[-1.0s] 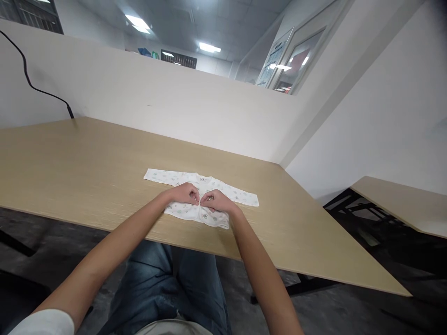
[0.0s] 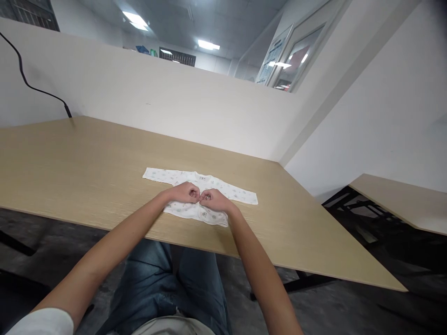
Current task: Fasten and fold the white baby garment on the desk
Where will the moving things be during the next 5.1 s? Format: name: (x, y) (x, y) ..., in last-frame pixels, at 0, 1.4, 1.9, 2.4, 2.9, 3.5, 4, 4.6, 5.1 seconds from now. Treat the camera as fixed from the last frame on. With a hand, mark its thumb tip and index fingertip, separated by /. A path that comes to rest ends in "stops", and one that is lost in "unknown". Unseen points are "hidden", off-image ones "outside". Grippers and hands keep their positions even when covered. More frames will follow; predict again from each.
left hand: (196, 202)/(196, 202) (192, 202)/(195, 202) (192, 200)/(194, 201) (196, 195)/(189, 196) (201, 193)/(187, 194) (203, 192)/(190, 198) (206, 190)/(204, 190) (171, 174)/(173, 173) (159, 170)/(159, 170)
right hand: (202, 203)/(200, 203) (201, 202)/(199, 203) (201, 199)/(204, 201) (202, 199)/(203, 201) (203, 196)/(205, 201) (203, 187)/(204, 199) (204, 184)/(204, 199) (231, 185)/(226, 182) (243, 193)/(242, 192)

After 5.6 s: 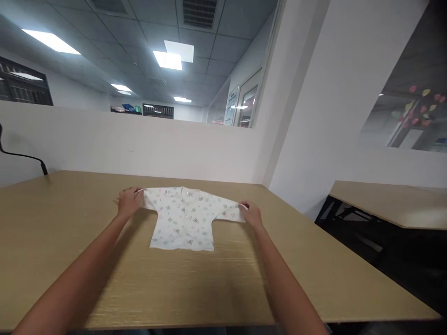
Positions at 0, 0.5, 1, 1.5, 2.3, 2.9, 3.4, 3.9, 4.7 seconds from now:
white patterned baby shirt: (185, 218) (191, 222) (191, 247) (190, 246) (189, 244) (191, 242) (192, 245) (191, 242) (191, 259)
left hand: (142, 190)/(142, 191) (133, 213)/(133, 214) (124, 241)/(127, 229) (142, 229)/(145, 224) (169, 220)/(170, 217) (169, 221)/(172, 212) (172, 220)/(170, 208) (172, 210)/(174, 210) (169, 256)/(169, 244)
right hand: (241, 205)/(239, 205) (253, 214)/(253, 215) (249, 238)/(249, 238) (250, 236)/(252, 241) (203, 220)/(200, 220) (211, 223)/(209, 222) (211, 223)/(208, 214) (209, 214)/(210, 212) (207, 244)/(204, 239)

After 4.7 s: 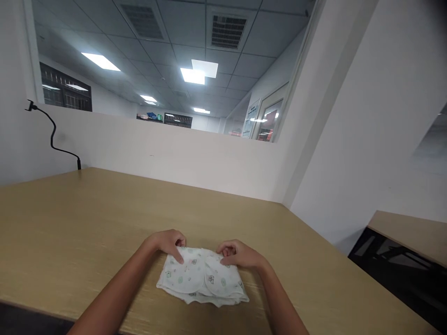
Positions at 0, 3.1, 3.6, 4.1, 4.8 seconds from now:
white patterned baby shirt: (203, 274) (203, 249) stops
right hand: (221, 261)/(218, 254) (216, 247)/(213, 246) (215, 246)/(213, 245) (216, 245)/(212, 237) (215, 247)/(211, 239)

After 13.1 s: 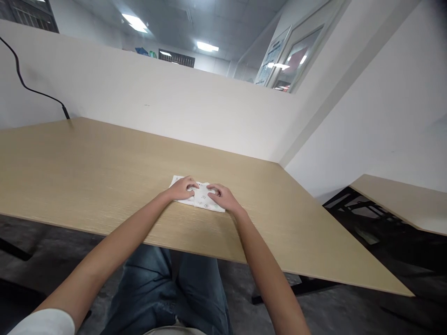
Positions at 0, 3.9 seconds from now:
left hand: (192, 192)/(199, 189) outside

